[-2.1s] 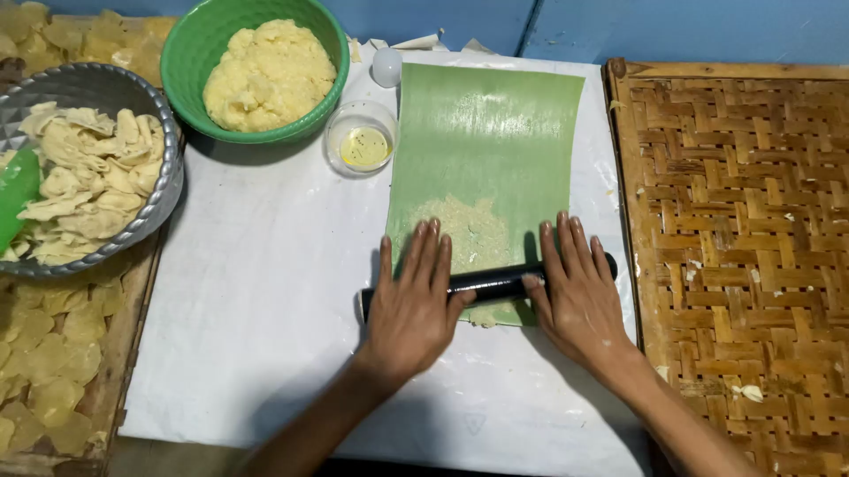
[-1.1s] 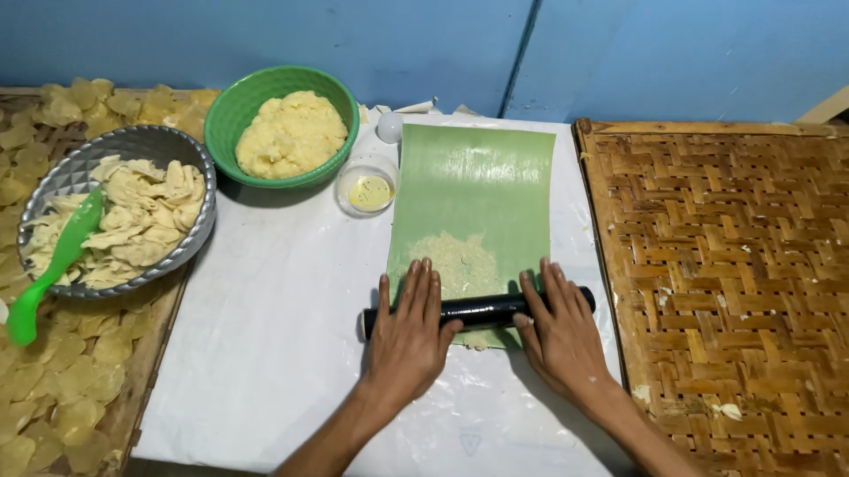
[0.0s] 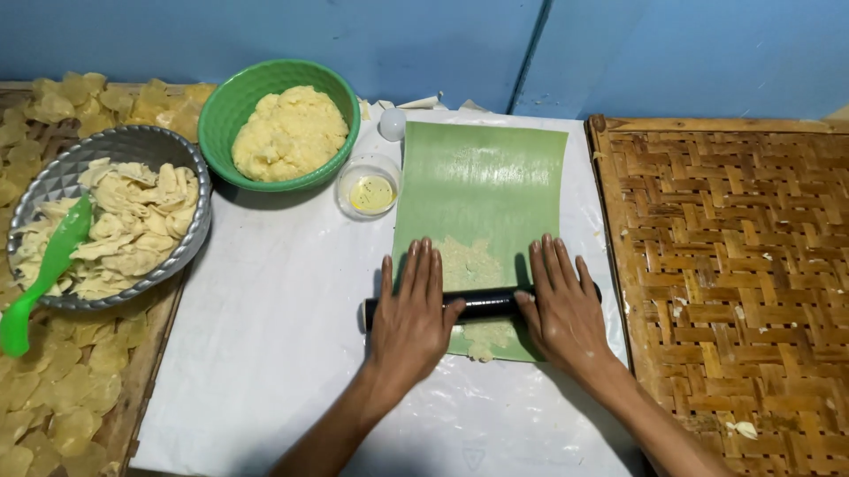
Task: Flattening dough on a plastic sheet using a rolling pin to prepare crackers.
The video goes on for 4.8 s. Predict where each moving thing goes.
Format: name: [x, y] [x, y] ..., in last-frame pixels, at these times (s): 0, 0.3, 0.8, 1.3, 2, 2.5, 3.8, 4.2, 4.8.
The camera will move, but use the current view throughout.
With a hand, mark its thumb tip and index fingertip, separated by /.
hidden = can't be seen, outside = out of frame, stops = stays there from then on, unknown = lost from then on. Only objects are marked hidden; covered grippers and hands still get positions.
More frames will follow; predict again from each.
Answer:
black rolling pin: [483, 303] [485, 330] [484, 308] [475, 272] [483, 326] [486, 308] [495, 329] [494, 316] [488, 329]
left hand: [467, 303]/[438, 254] [471, 358]/[445, 301] [471, 316]/[445, 264] [463, 240]/[438, 200] [468, 373]/[457, 320] [453, 325]/[456, 288] [484, 346]/[463, 293] [472, 336]/[466, 294] [460, 343]/[469, 306]
right hand: [514, 293]/[530, 246] [526, 346]/[541, 290] [524, 307]/[537, 258] [501, 231]/[521, 197] [525, 367]/[535, 311] [491, 358]/[492, 349] [513, 298]/[521, 254] [508, 286]/[513, 249] [509, 312]/[515, 265]

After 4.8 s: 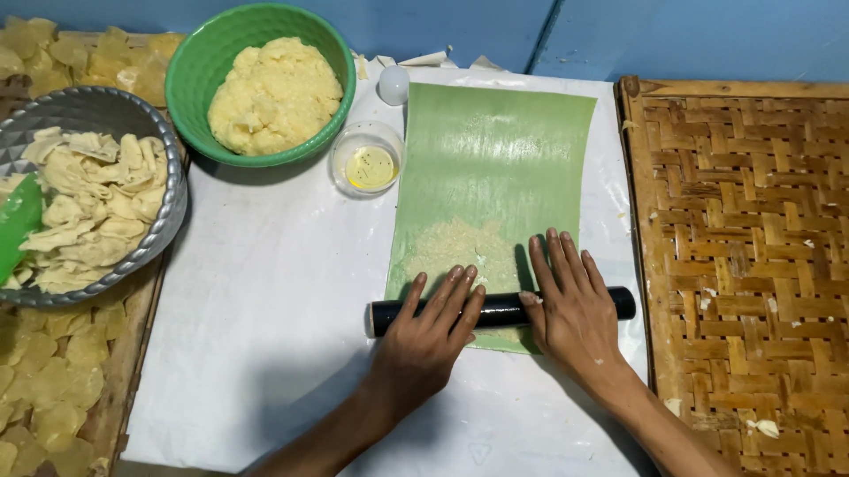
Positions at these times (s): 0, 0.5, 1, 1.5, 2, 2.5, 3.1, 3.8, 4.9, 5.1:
black rolling pin: [501, 310] [501, 282] [503, 306] [499, 276] [501, 297] [498, 277] [498, 287] [515, 258] [510, 259] [507, 262]
left hand: [471, 325]/[483, 286] [498, 289]/[473, 239] [499, 355]/[477, 287] [495, 279]/[470, 225] [473, 316]/[470, 265] [475, 297]/[451, 238] [449, 301]/[452, 269] [408, 289]/[414, 278] [420, 284]/[420, 280] [429, 276]/[441, 258]
right hand: [524, 291]/[533, 241] [513, 247]/[530, 203] [517, 309]/[533, 252] [510, 249]/[524, 200] [522, 301]/[533, 246] [518, 264]/[532, 211] [544, 348]/[541, 330] [284, 113]/[281, 107] [295, 101]/[294, 105] [307, 103]/[267, 75]

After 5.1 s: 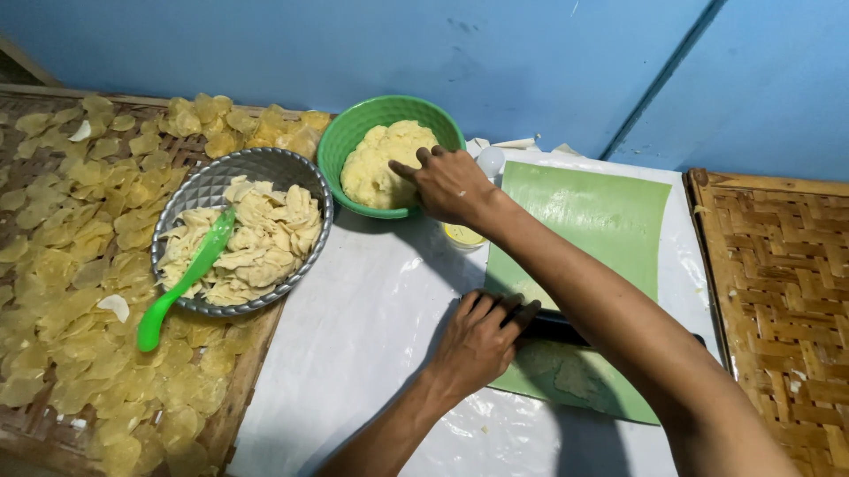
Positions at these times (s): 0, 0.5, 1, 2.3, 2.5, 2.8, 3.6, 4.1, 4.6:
black rolling pin: [584, 331] [548, 290] [567, 273] [580, 318] [580, 311] [580, 324] [573, 297] [576, 309] [574, 336]
small piece of yellow dough: hidden [621, 250] [603, 325] [620, 331] stops
left hand: [508, 337]/[520, 322] [518, 318]/[504, 285] [519, 311]/[502, 274] [545, 326]/[552, 293] [553, 303]/[537, 269] [545, 336]/[540, 290] [536, 300]/[530, 268] [538, 327]/[539, 284] [525, 350]/[535, 319]
right hand: [418, 182]/[389, 159] [593, 275]/[608, 246] [574, 332]/[575, 322] [593, 307]/[606, 272] [589, 277]/[599, 250] [593, 311]/[606, 267] [584, 269]/[591, 240] [591, 295]/[605, 252] [589, 322]/[605, 279]

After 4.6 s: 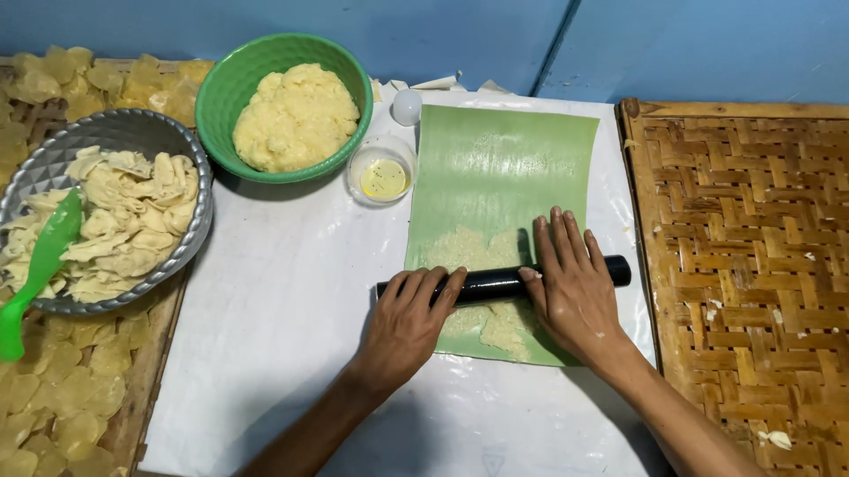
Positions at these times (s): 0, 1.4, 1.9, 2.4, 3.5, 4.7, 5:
black rolling pin: [504, 284] [501, 267] [503, 259] [503, 271] [504, 279] [501, 265] [498, 299]
left hand: [454, 304]/[462, 271] [480, 306]/[471, 251] [492, 299]/[465, 241] [472, 308]/[467, 258] [479, 263]/[455, 219] [476, 277]/[460, 227] [474, 358]/[465, 298]
right hand: [519, 268]/[534, 220] [515, 247]/[533, 197] [506, 248]/[515, 206] [508, 277]/[513, 226] [504, 242]/[515, 202] [507, 244]/[520, 203] [518, 317]/[530, 264]

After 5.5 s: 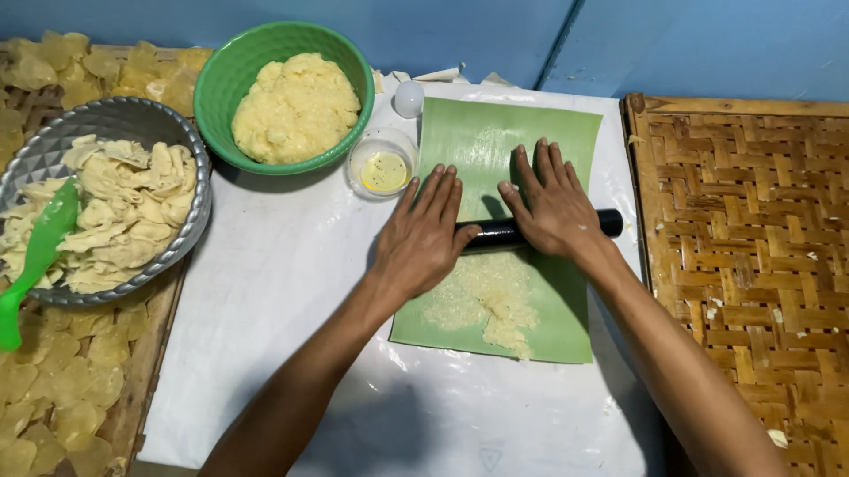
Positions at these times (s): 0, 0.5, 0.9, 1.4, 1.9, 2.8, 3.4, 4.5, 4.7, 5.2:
black rolling pin: [501, 233] [502, 268] [500, 238] [505, 277] [511, 293] [511, 328] [506, 272] [503, 283] [508, 307] [508, 313]
left hand: [484, 230]/[460, 182] [488, 332]/[478, 269] [479, 257]/[463, 209] [473, 264]/[451, 218] [467, 310]/[478, 274] [490, 391]/[472, 317] [483, 266]/[461, 214] [494, 322]/[467, 256] [485, 353]/[471, 303] [468, 298]/[443, 247]
right hand: [495, 187]/[516, 150] [514, 274]/[533, 218] [497, 200]/[516, 161] [511, 232]/[530, 188] [528, 276]/[545, 222] [525, 329]/[543, 271] [509, 225]/[526, 186] [510, 273]/[524, 221] [527, 327]/[529, 273] [517, 288]/[529, 239]

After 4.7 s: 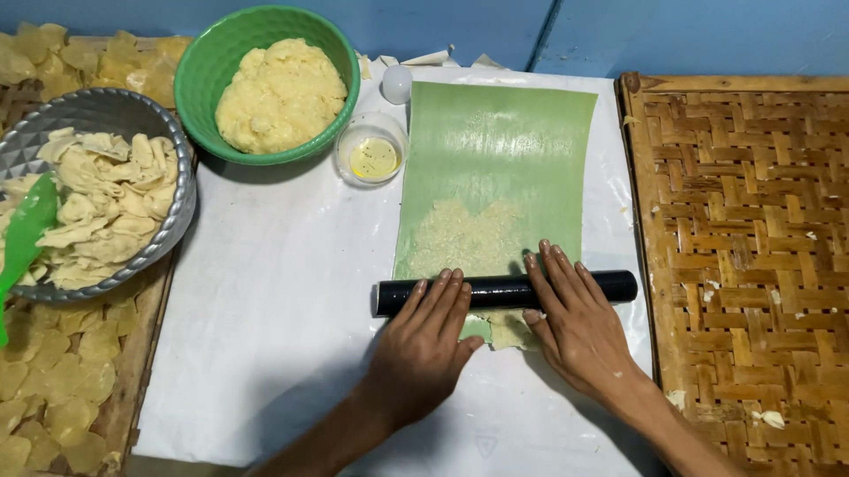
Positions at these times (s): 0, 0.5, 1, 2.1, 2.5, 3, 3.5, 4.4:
black rolling pin: [505, 291] [506, 298] [516, 334] [501, 280] [502, 273] [511, 330] [506, 276] [465, 271]
small piece of yellow dough: [512, 333] [512, 333] [512, 333] [512, 333] [512, 333] [512, 333] [523, 368] [475, 319]
left hand: [483, 338]/[468, 288] [465, 283]/[439, 232] [475, 379]/[456, 318] [462, 280]/[429, 228] [466, 274]/[440, 219] [452, 373]/[451, 337] [425, 319]/[406, 284] [401, 314]/[382, 282]
right hand: [525, 312]/[527, 257] [515, 272]/[527, 222] [545, 357]/[548, 304] [510, 260]/[510, 218] [504, 257]/[524, 202] [546, 389]/[550, 332] [528, 386]/[533, 354] [479, 316]/[482, 287]

